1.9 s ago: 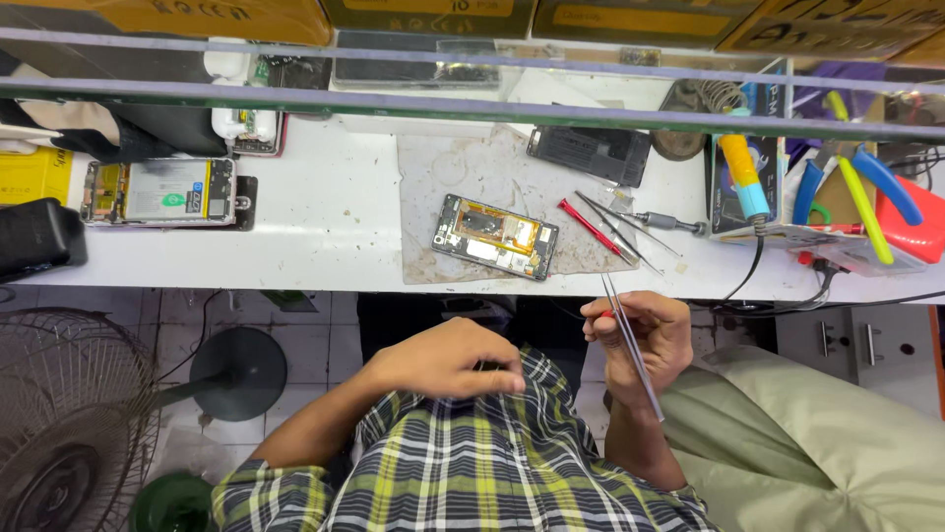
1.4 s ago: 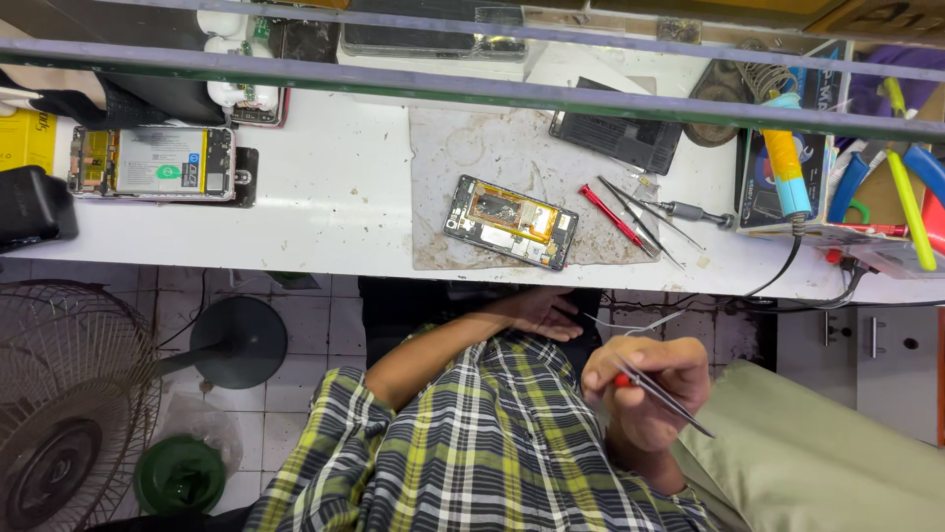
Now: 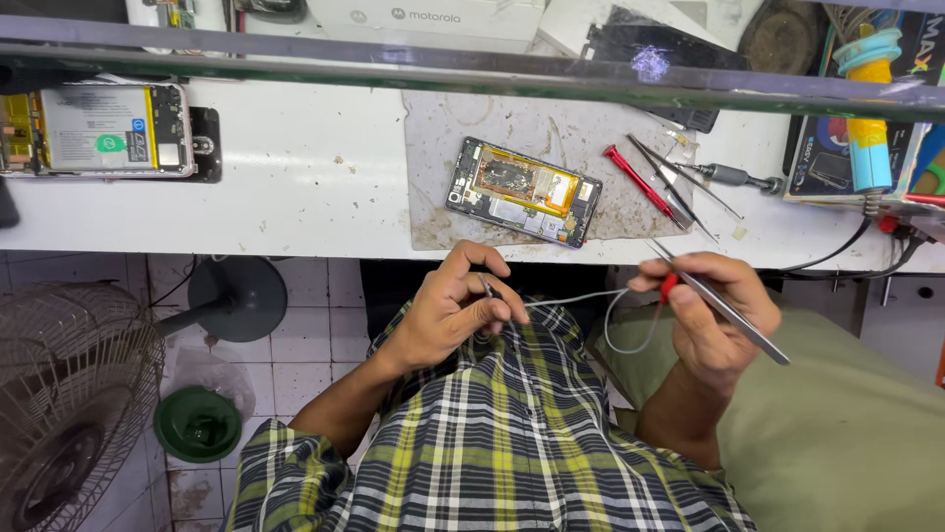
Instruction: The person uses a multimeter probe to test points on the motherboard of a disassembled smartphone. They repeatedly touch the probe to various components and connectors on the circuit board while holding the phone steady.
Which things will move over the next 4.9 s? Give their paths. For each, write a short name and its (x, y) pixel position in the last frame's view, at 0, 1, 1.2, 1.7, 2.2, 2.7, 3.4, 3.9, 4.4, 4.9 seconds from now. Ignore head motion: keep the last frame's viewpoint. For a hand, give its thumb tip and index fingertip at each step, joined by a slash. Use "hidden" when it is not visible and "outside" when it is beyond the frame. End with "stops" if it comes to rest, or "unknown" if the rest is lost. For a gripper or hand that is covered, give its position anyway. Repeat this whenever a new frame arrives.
opened smartphone with orange-taped battery: (524, 192) (524, 192) (524, 192) (524, 192) (524, 192) (524, 192) (533, 195) (538, 191) (532, 190) (540, 209)
long silver tweezers: (721, 303) (680, 225) (668, 227) (645, 284) (645, 290) (659, 198) (674, 255) (667, 268) (661, 265) (673, 289)
red alligator clip test lead: (669, 287) (598, 257) (594, 260) (560, 294) (558, 302) (572, 235) (585, 278) (593, 292) (580, 276) (593, 304)
black alligator clip test lead: (489, 293) (510, 247) (509, 248) (504, 241) (498, 234) (493, 227) (492, 226) (495, 254) (508, 251) (510, 293)
left hand: (507, 298)/(512, 276) (518, 256)/(509, 240) (518, 253)/(510, 236) (544, 298)/(546, 285) (541, 303)/(541, 294) (506, 238)/(498, 212) (507, 231)/(489, 218) (514, 258)/(502, 254) (524, 256)/(509, 249) (520, 282)/(505, 268)
right hand: (682, 286)/(687, 255) (619, 235)/(642, 217) (614, 238)/(640, 221) (584, 283)/(616, 269) (580, 296)/(586, 280) (604, 219)/(617, 200) (619, 263)/(634, 255) (625, 272)/(646, 261) (614, 263)/(639, 255) (627, 286)/(650, 279)

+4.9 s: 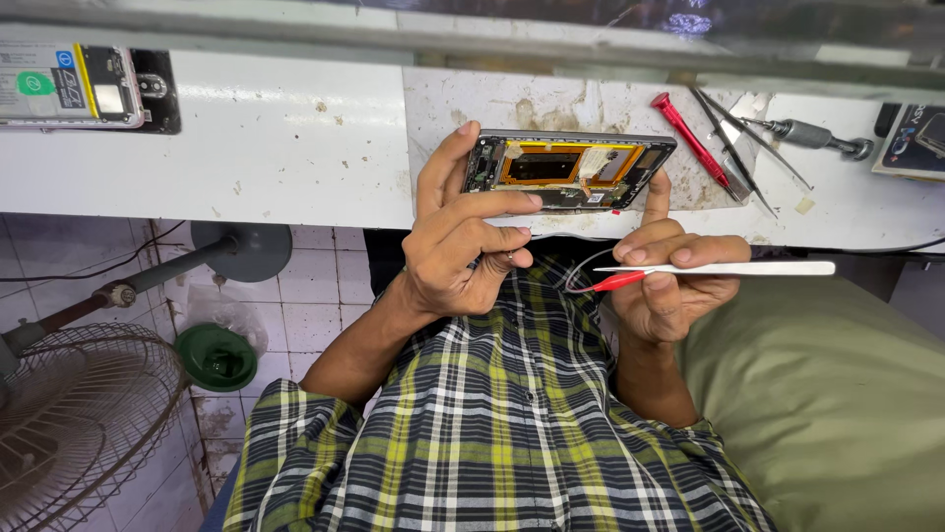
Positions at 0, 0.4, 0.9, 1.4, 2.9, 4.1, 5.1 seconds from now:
opened smartphone with orange-taped battery: (565, 170) (622, 216) (626, 207) (636, 226) (552, 161) stops
long silver tweezers: (715, 269) (803, 383) (801, 360) (811, 384) (735, 275) (847, 267) hidden
red alligator clip test lead: (619, 281) (676, 397) hidden hidden hidden hidden hidden
black alligator clip test lead: (526, 273) (528, 327) (535, 320) (539, 342) (496, 298) (441, 247) (382, 245)
left hand: (537, 258)/(521, 238) (556, 329)/(546, 294) (569, 320)/(554, 289) (572, 338)/(561, 305) (519, 312)/(522, 304) (460, 255)/(461, 240) (384, 259)/(404, 234)
right hand: (661, 262)/(688, 255) (734, 379)/(765, 366) (739, 365)/(766, 344) (752, 397)/(784, 371) (691, 275)/(684, 269) (809, 247)/(828, 241) (711, 321)/(709, 313)

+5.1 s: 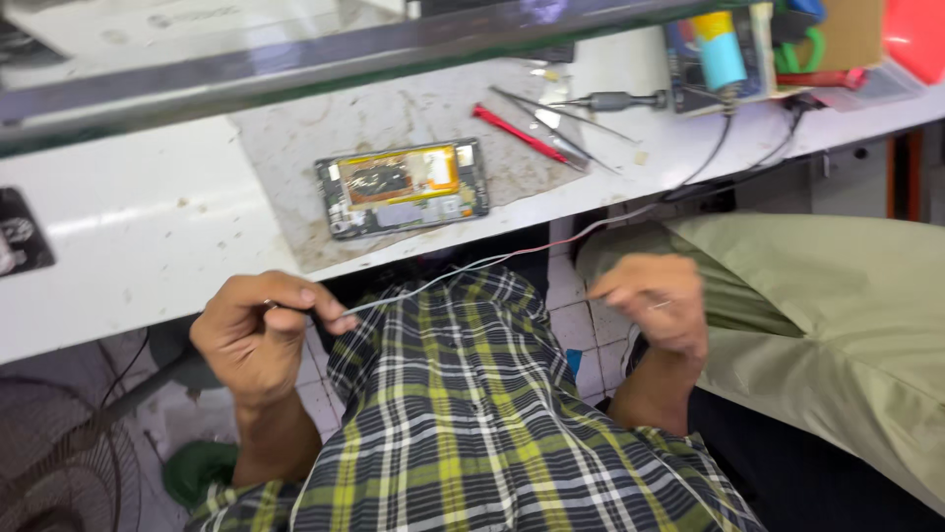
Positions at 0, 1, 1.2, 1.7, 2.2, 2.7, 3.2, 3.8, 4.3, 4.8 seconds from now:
long silver tweezers: hidden (738, 313) (581, 343) (519, 334) (533, 219) (470, 266) (460, 276) (518, 281) (547, 274) (521, 299)
red alligator clip test lead: hidden (751, 273) (560, 284) (459, 292) (459, 283) (463, 290) (459, 293) (497, 289) (513, 277) (481, 307)
black alligator clip test lead: (281, 307) (420, 289) (430, 280) (413, 288) (418, 296) (430, 303) (438, 311) (405, 310) (409, 316) (425, 332)
left hand: (283, 320)/(302, 291) (431, 301)/(437, 287) (464, 294)/(468, 274) (448, 295)/(465, 285) (460, 294)/(468, 272) (446, 296)/(461, 280) (435, 305)/(454, 293) (455, 315)/(451, 264) (469, 319)/(459, 264) (488, 343)/(474, 294)
right hand: (617, 282)/(615, 275) (700, 304)/(698, 276) (560, 321)/(552, 313) (497, 336)/(480, 325) (541, 251)/(504, 222) (497, 285)/(489, 270) (496, 296)/(483, 279) (528, 319)/(519, 299) (523, 341)/(525, 292) (500, 340)/(494, 295)

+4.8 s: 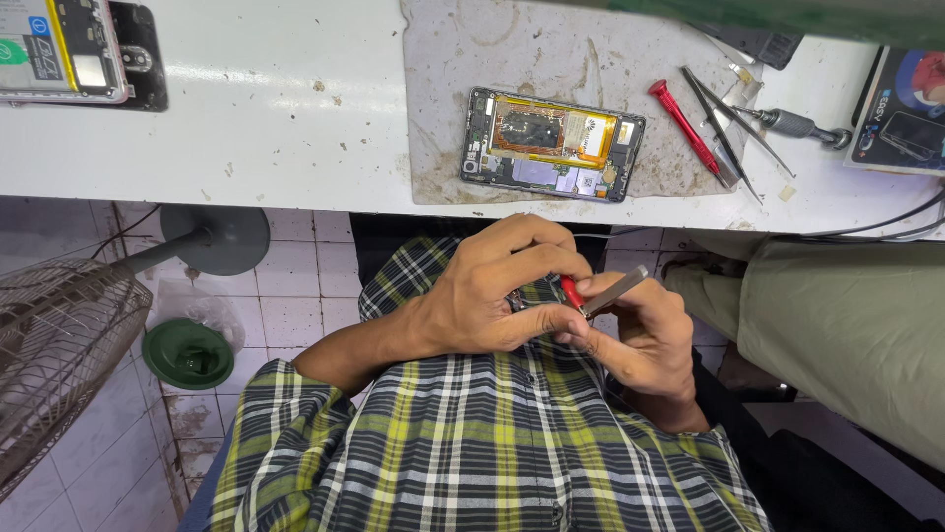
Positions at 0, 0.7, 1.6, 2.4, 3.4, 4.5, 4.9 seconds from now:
long silver tweezers: (608, 296) (581, 320) (563, 264) (731, 241) (697, 139) (692, 162) (690, 157)
red alligator clip test lead: (571, 293) (553, 313) (543, 276) (692, 259) (656, 158) (652, 177) (649, 171)
black alligator clip test lead: (515, 301) (505, 306) (488, 286) hidden hidden hidden hidden
left hand: (579, 332)/(579, 279) (543, 313)/(549, 304) (558, 289)/(546, 272) (517, 240)/(544, 196) (545, 179)/(535, 165) (540, 185)/(521, 101) (522, 165)/(499, 134)
right hand: (569, 328)/(584, 284) (589, 337)/(585, 319) (565, 313)/(594, 272) (654, 228)/(695, 213) (618, 160)/(647, 141) (614, 172)/(647, 161) (616, 168)/(646, 152)

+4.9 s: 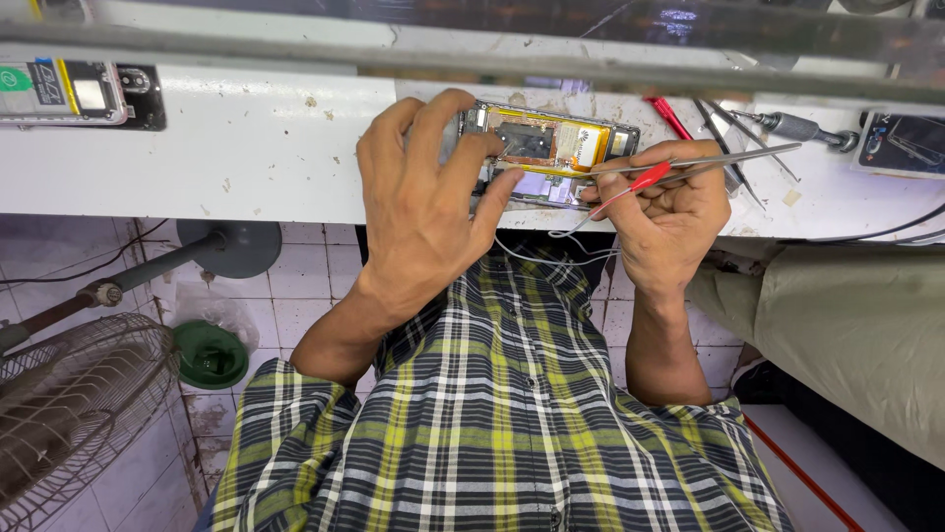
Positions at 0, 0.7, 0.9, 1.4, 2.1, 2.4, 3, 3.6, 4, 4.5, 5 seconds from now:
opened smartphone with orange-taped battery: (549, 155) (554, 159) (562, 168) (564, 170) (564, 170) (563, 168) (561, 167) (542, 161) (543, 160) (544, 169) (543, 159)
long silver tweezers: (691, 161) (691, 169) (690, 183) (685, 197) (686, 196) (686, 196) (684, 191) (645, 190) (652, 176) (676, 165) (675, 159)
red alligator clip test lead: (650, 176) (652, 182) (654, 196) (646, 208) (645, 207) (645, 205) (640, 201) (604, 199) (609, 188) (630, 181) (631, 174)
left hand: (518, 172)/(494, 143) (554, 187)/(535, 166) (553, 216)/(532, 193) (543, 212)/(521, 204) (544, 210)/(522, 203) (544, 208)/(523, 198) (537, 206)/(516, 198) (514, 201)/(502, 199) (522, 200)/(506, 197) (521, 236)/(502, 229) (496, 224)/(483, 205)
right hand: (616, 173)/(646, 157) (613, 177)/(646, 166) (614, 187)/(652, 171) (606, 193)/(644, 182) (606, 190)/(643, 179) (606, 191)/(643, 181) (604, 190)/(638, 176) (577, 194)/(605, 175) (580, 186)/(611, 170) (595, 179)/(627, 162) (596, 173)/(626, 165)

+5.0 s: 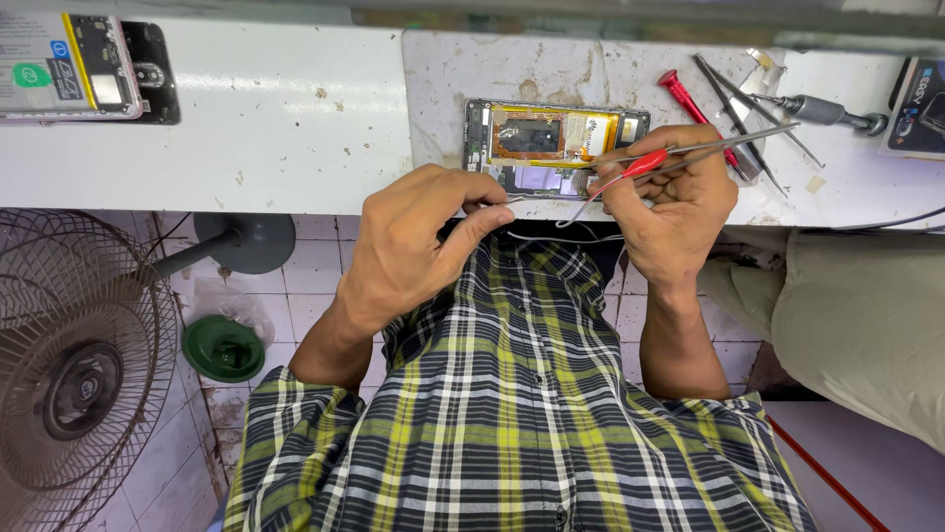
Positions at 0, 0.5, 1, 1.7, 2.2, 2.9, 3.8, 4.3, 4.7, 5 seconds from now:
long silver tweezers: (691, 146) (694, 141) (692, 140) (653, 138) (648, 134) (700, 146) (667, 151) (651, 154) (699, 148) (704, 154)
red alligator clip test lead: (645, 163) (644, 158) (640, 157) (603, 156) (602, 151) (654, 161) (600, 187) (629, 168) (649, 165) (656, 172)
black alligator clip test lead: (495, 202) (525, 191) hidden hidden hidden hidden hidden hidden hidden hidden
left hand: (507, 214)/(494, 195) (517, 194)/(516, 182) (500, 198)/(525, 171) (510, 203)/(518, 179) (510, 195)/(513, 169) (529, 206)/(521, 182) (520, 206)/(521, 182) (525, 199)/(523, 184) (527, 185)/(544, 96) (521, 186)/(559, 94)
right hand: (609, 162)/(640, 153) (608, 157)/(642, 153) (604, 155)/(636, 151) (581, 166)/(610, 143) (578, 160)/(605, 140) (617, 162)/(652, 147) (603, 178)/(619, 163) (601, 176)/(629, 152) (615, 164)/(647, 147) (621, 173)/(654, 153)

